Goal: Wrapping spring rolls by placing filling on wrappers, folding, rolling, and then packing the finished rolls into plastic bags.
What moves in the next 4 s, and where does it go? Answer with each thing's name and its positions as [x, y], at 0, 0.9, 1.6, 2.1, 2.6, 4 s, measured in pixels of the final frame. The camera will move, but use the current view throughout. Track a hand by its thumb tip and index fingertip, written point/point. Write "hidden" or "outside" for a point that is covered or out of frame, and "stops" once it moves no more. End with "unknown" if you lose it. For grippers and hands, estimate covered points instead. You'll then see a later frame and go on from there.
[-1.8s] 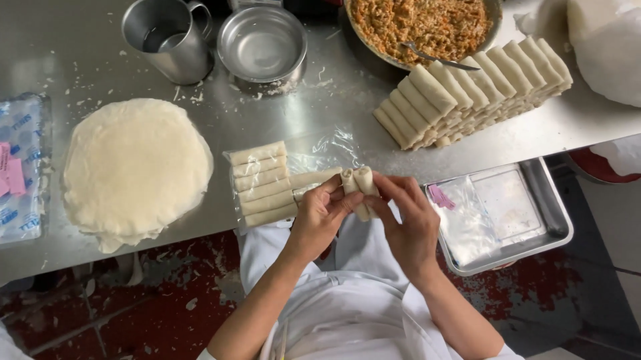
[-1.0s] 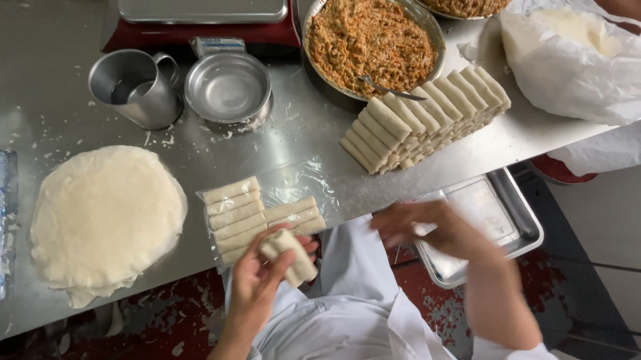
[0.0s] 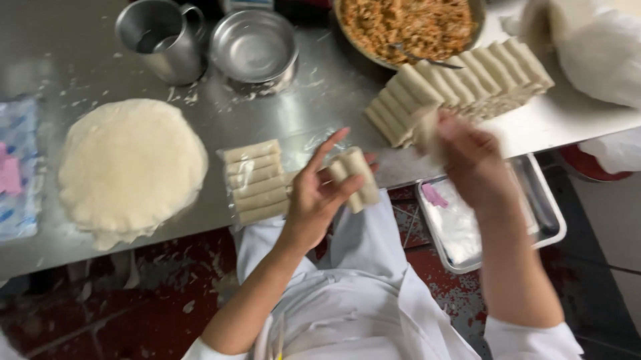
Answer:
clear plastic bag of spring rolls: [275, 180] [275, 180] [275, 180] [292, 178] [291, 182] [284, 179]
small bunch of spring rolls: [355, 179] [323, 180] [282, 129] [408, 161] [377, 154] [304, 158]
left hand: [360, 180]/[345, 134] [328, 195]/[325, 152] [266, 130]/[272, 110] [321, 159]/[354, 163] [336, 138]/[340, 142] [340, 127]/[337, 116]
right hand: [445, 127]/[444, 135] [337, 187]/[337, 159] [302, 132]/[307, 105] [430, 166]/[423, 142] [393, 152]/[383, 134] [350, 137]/[345, 111]

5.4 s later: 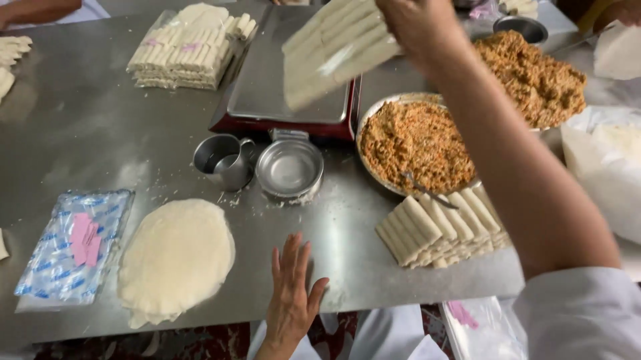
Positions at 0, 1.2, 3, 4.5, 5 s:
clear plastic bag of spring rolls: hidden [328, 74] [315, 26] [311, 64] [314, 61]
left hand: [330, 278]/[308, 242] [350, 267]/[335, 229] [354, 267]/[340, 228] [353, 271]/[339, 232] [344, 278]/[327, 243]

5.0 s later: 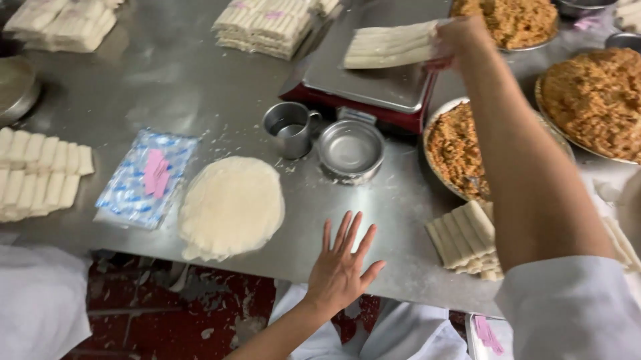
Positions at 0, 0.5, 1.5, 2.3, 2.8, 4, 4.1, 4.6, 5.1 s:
clear plastic bag of spring rolls: [396, 45] [369, 84] [326, 248] [323, 243] [326, 243] [343, 275] [347, 298] [387, 306] [369, 264]
left hand: [385, 262]/[376, 225] [360, 274]/[362, 227] [324, 290]/[318, 246] [315, 288]/[302, 244] [313, 282]/[301, 237] [419, 300]/[407, 296] [434, 325]/[426, 321] outside/[396, 337] [394, 324]/[407, 283]
right hand: [441, 26]/[436, 24] [369, 63]/[373, 80] [375, 260]/[381, 256] [368, 277]/[381, 245] [373, 276]/[382, 242] [376, 319]/[396, 315] [391, 339]/[399, 348] [464, 327]/[449, 342] outside/[525, 357]

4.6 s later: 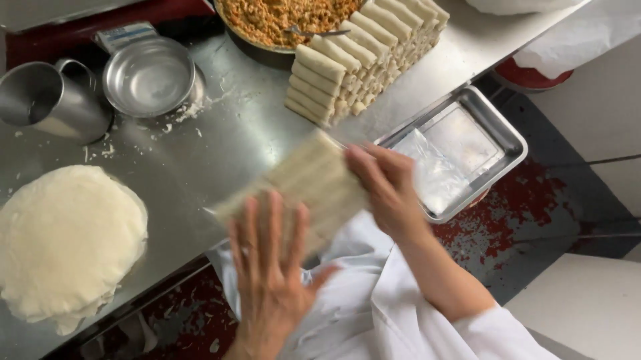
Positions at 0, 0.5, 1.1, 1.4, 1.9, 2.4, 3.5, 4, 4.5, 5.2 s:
clear plastic bag of spring rolls: [295, 195] [259, 174] [257, 178] [255, 179] [255, 179] [255, 179] [255, 179] [258, 192] [250, 177] [367, 217]
pink paper label: hidden hidden [401, 155] [410, 146] [408, 150] [389, 160] [351, 198] [299, 171] [273, 167] [407, 176]
left hand: [340, 262]/[300, 211] [305, 204]/[289, 160] [283, 178]/[279, 151] [372, 200]/[383, 189] [376, 189]/[383, 182] [393, 167]/[388, 147] [329, 183]/[342, 166] [313, 143]/[308, 145] [286, 188]/[289, 156] [389, 232]/[381, 213]
right hand: [349, 154]/[349, 177] [430, 154]/[425, 149] [410, 157]/[410, 158] [415, 152]/[416, 149] [411, 153]/[411, 149] [402, 166]/[395, 159] [358, 198]/[352, 199] [299, 164]/[306, 114] [308, 170]/[311, 114] [388, 229]/[377, 199]

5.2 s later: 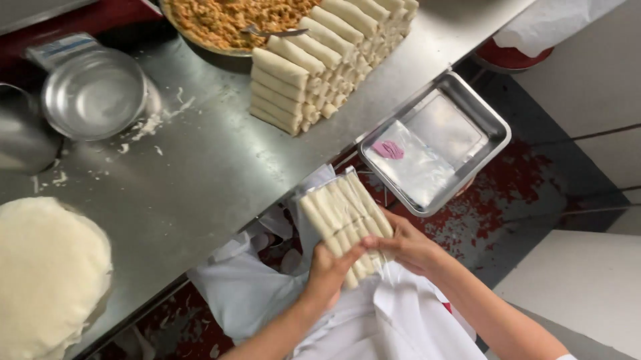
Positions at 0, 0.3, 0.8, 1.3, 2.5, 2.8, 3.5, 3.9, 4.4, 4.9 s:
clear plastic bag of spring rolls: [347, 225] [430, 169] [433, 112] [431, 117] stops
pink paper label: [387, 177] [430, 173] [421, 113] [418, 119] [426, 125] stops
empty clear plastic bag: hidden hidden hidden hidden [420, 182] [446, 176] [258, 222] [115, 298] [95, 345] [150, 263]
left hand: [368, 242]/[360, 221] [400, 209]/[396, 183] [389, 206]/[401, 199] [385, 201]/[393, 198] [372, 172]/[354, 155] [374, 161]/[356, 143] [245, 268]/[250, 257] [137, 304]/[142, 304] [189, 288]/[183, 307] [250, 259]/[252, 256]
right hand: [366, 240]/[356, 205] [433, 169]/[438, 160] [427, 111]/[456, 110] [426, 128]/[449, 122] [432, 196]/[434, 198] [469, 180]/[476, 185] [285, 169]/[309, 203] [180, 192]/[188, 192] [197, 280]/[188, 275] [231, 252]/[206, 220]

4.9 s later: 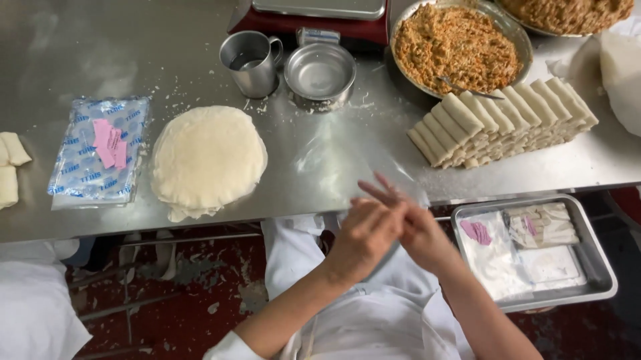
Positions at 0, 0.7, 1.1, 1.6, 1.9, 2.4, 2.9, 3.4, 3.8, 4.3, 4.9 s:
empty clear plastic bag: [356, 175] [347, 179] [333, 181] stops
small bunch of spring rolls: hidden hidden [452, 109] [464, 133] [394, 180] [382, 189] [367, 182] [371, 161] [295, 179] [245, 207] [252, 220]
left hand: [403, 214]/[407, 213] [301, 156]/[297, 159] [441, 129]/[430, 108] [452, 137]/[455, 105] [398, 184]/[393, 167] [391, 190]/[389, 183] [376, 176]/[365, 152] [373, 156]/[362, 127] [299, 191]/[292, 168] [252, 217]/[233, 191] [258, 230]/[240, 194]
right hand: [385, 205]/[378, 175] [428, 187]/[403, 164] [456, 121]/[466, 115] [462, 146]/[478, 130] [401, 189]/[406, 167] [393, 195]/[395, 173] [436, 148]/[422, 143] [453, 114]/[455, 113] [316, 187]/[310, 169] [262, 213]/[260, 191] [262, 216]/[255, 196]

